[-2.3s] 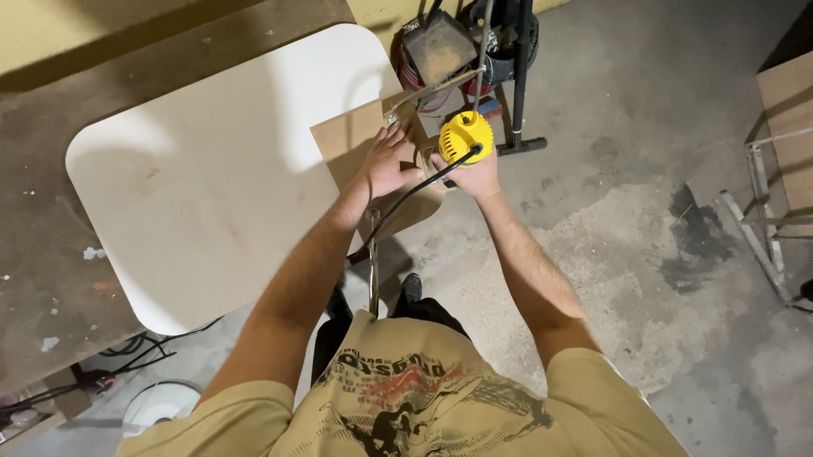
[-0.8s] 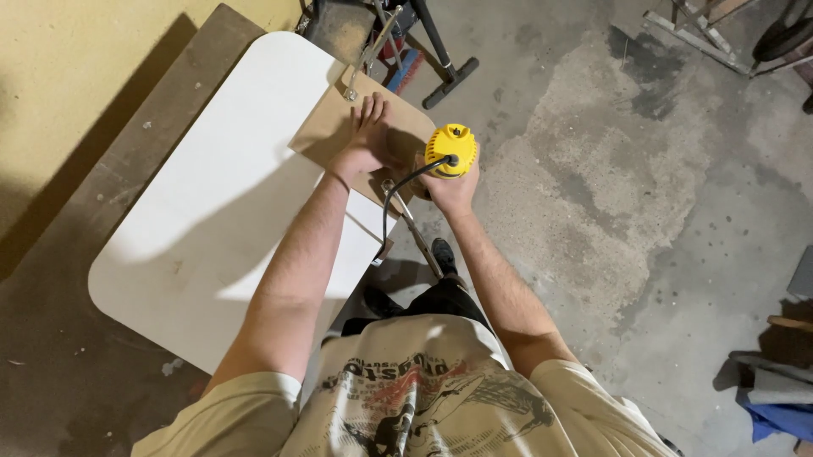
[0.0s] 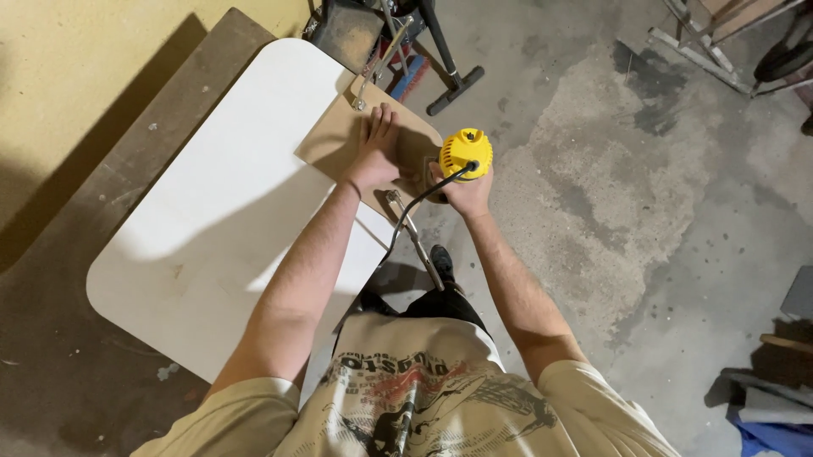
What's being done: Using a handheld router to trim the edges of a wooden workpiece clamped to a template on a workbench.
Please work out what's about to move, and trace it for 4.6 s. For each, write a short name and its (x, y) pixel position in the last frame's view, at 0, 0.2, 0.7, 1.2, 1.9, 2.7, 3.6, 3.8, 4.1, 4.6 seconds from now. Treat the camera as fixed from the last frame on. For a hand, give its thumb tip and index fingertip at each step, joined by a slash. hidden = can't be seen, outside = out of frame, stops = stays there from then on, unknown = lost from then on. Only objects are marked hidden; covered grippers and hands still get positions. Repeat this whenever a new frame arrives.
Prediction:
yellow trim router: (461, 163) (464, 156) (470, 136) (465, 112) (452, 82) (484, 89) outside outside outside (42, 455)
left hand: (415, 180)/(396, 116) (418, 180)/(396, 115) (423, 174)/(393, 111) (431, 153)/(386, 106) (417, 139)/(381, 104) (398, 114)/(386, 106) outside outside (133, 421)/(97, 442) (114, 423)/(80, 450)
right hand: (425, 165)/(452, 156) (429, 162)/(453, 155) (435, 151)/(457, 142) (421, 145)/(436, 125) (416, 121)/(426, 84) (439, 116)/(448, 70) outside outside (265, 423)/(254, 422) (420, 309)/(415, 318)

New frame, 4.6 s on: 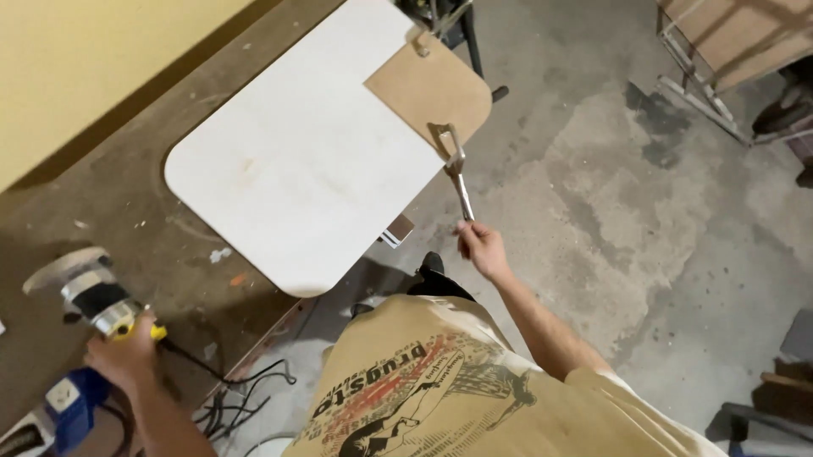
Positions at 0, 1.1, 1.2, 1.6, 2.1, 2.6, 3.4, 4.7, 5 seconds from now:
yellow trim router: (99, 297) (117, 283) stops
left hand: (147, 313)/(109, 335) (346, 208)/(322, 182) (386, 191)/(374, 168) (409, 147)/(400, 128) (412, 142)/(401, 122) (410, 141)/(402, 124) (415, 143)/(410, 121) stops
right hand: (460, 224)/(452, 236) (483, 132)/(489, 112) (488, 126)/(487, 109) (483, 97)/(468, 83) (484, 124)/(481, 101) (464, 153)/(475, 126) (479, 140)/(484, 116) (473, 146)/(483, 119) (487, 124)/(483, 102)

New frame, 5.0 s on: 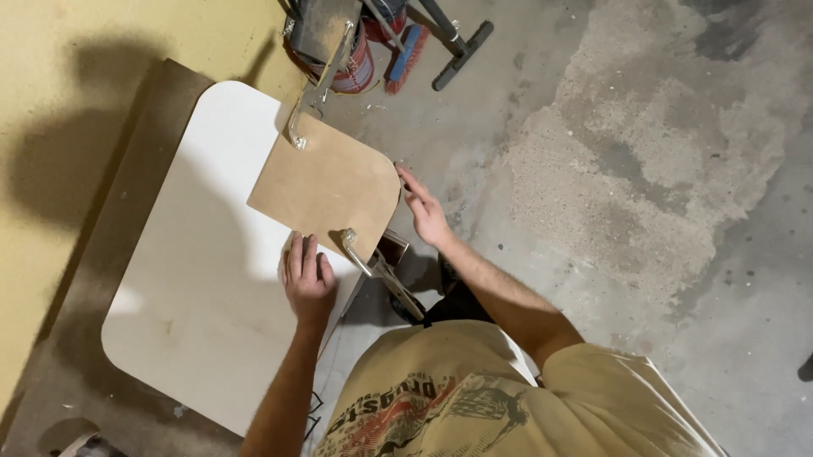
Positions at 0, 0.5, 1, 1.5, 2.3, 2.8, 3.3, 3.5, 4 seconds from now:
right hand: (409, 195)/(398, 170) (396, 153)/(371, 144) (415, 196)/(397, 168) (397, 244)/(394, 211) (393, 233)/(400, 197) (415, 190)/(398, 171) (404, 181)/(386, 154) (407, 207)/(399, 171) (396, 236)/(397, 206)

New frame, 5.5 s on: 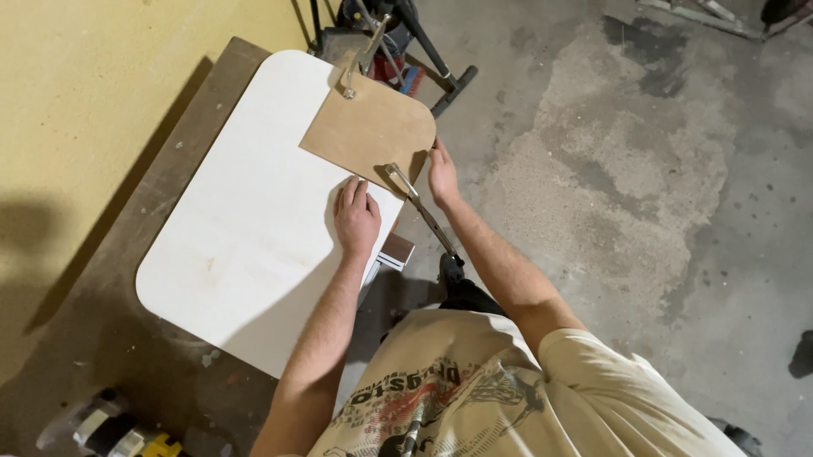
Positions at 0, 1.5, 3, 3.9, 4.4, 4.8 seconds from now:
metal locking C-clamp: (363, 58) (369, 66) (362, 74) (523, 170) (427, 224) (432, 232)
left hand: (366, 194)/(366, 182) (415, 47)/(405, 70) (361, 65)/(364, 76) (529, 158)/(531, 169) (445, 214)/(435, 234) (455, 223)/(443, 238)
right hand: (431, 148)/(435, 135) (375, 25)/(373, 28) (400, 27)/(397, 31) (492, 147)/(484, 156) (443, 257)/(431, 255) (453, 241)/(447, 240)

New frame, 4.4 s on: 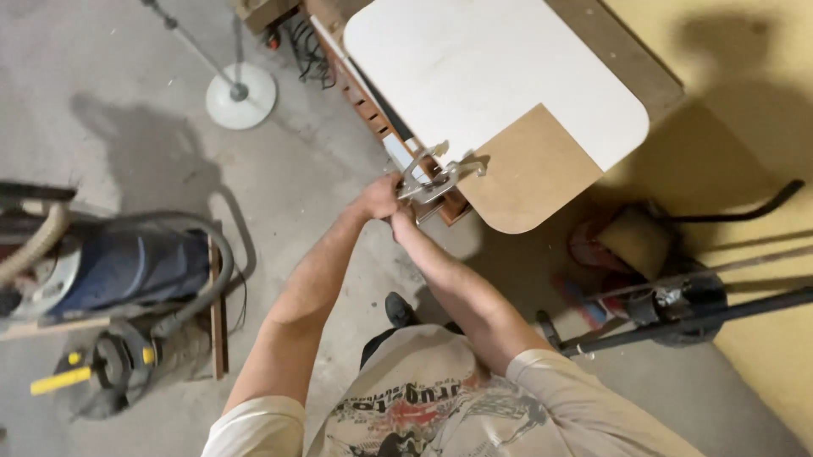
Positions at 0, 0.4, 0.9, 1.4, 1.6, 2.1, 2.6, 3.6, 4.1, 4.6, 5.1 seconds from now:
metal locking C-clamp: (414, 173) (404, 172) (321, 199) (260, 82) outside outside outside outside stops
metal locking C-clamp: (438, 185) (432, 178) (392, 196) (292, 63) outside outside outside outside stops
brown MDF corner template: (528, 169) (528, 169) (528, 169) (528, 169) (528, 169) (528, 169) (528, 169) (528, 169) (504, 168) (522, 210) (577, 209)
white rounded board: (495, 86) (495, 86) (495, 86) (495, 86) (495, 86) (495, 86) (495, 86) (495, 86) (475, 100) (485, 126) (480, 116)
left hand: (414, 190)/(403, 179) (403, 197)/(397, 185) (349, 222)/(344, 217) (309, 122)/(298, 116) (294, 28)/(283, 33) outside outside outside (394, 28)/outside (397, 63)/(390, 34) (399, 64)/(392, 37)
right hand: (385, 194)/(392, 189) (391, 198)/(395, 195) (376, 243)/(369, 240) (317, 117)/(316, 139) (303, 21)/(302, 27) outside outside (383, 35)/(393, 24) (515, 173)/(538, 210) (552, 216)/(549, 247) (606, 220)/(595, 246)

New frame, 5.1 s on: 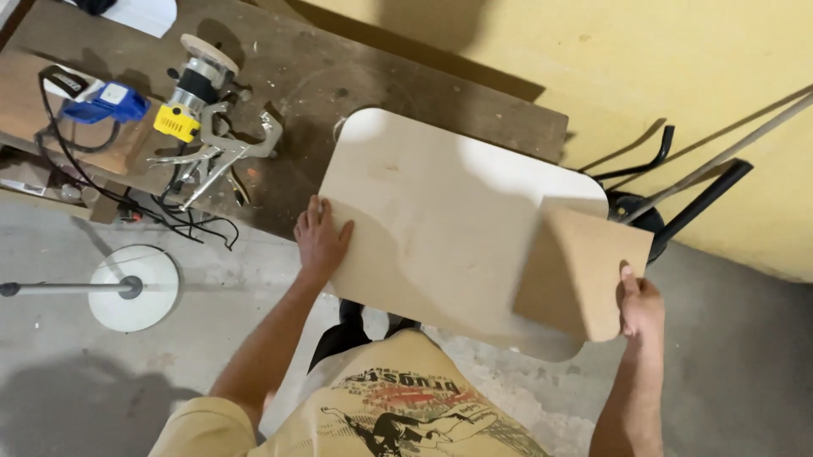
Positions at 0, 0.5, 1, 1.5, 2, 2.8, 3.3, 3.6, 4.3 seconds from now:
brown MDF corner template: (594, 269) (373, 66) (328, 58) (321, 59) stops
left hand: (350, 223)/(326, 202) (369, 241)/(338, 204) (357, 239)/(342, 207) (327, 228)/(330, 210) (316, 213)/(328, 209) (623, 437)/(628, 431) (515, 312)/(530, 299) (357, 203)/(338, 170) (403, 217)/(383, 174)
right hand: (621, 264)/(618, 280) (406, 79)/(410, 83) (360, 76)/(368, 95) (515, 215)/(558, 211) (340, 247)/(362, 211) outside/(641, 452) (515, 352)/(510, 346) (519, 278)/(548, 268) (624, 303)/(644, 308)

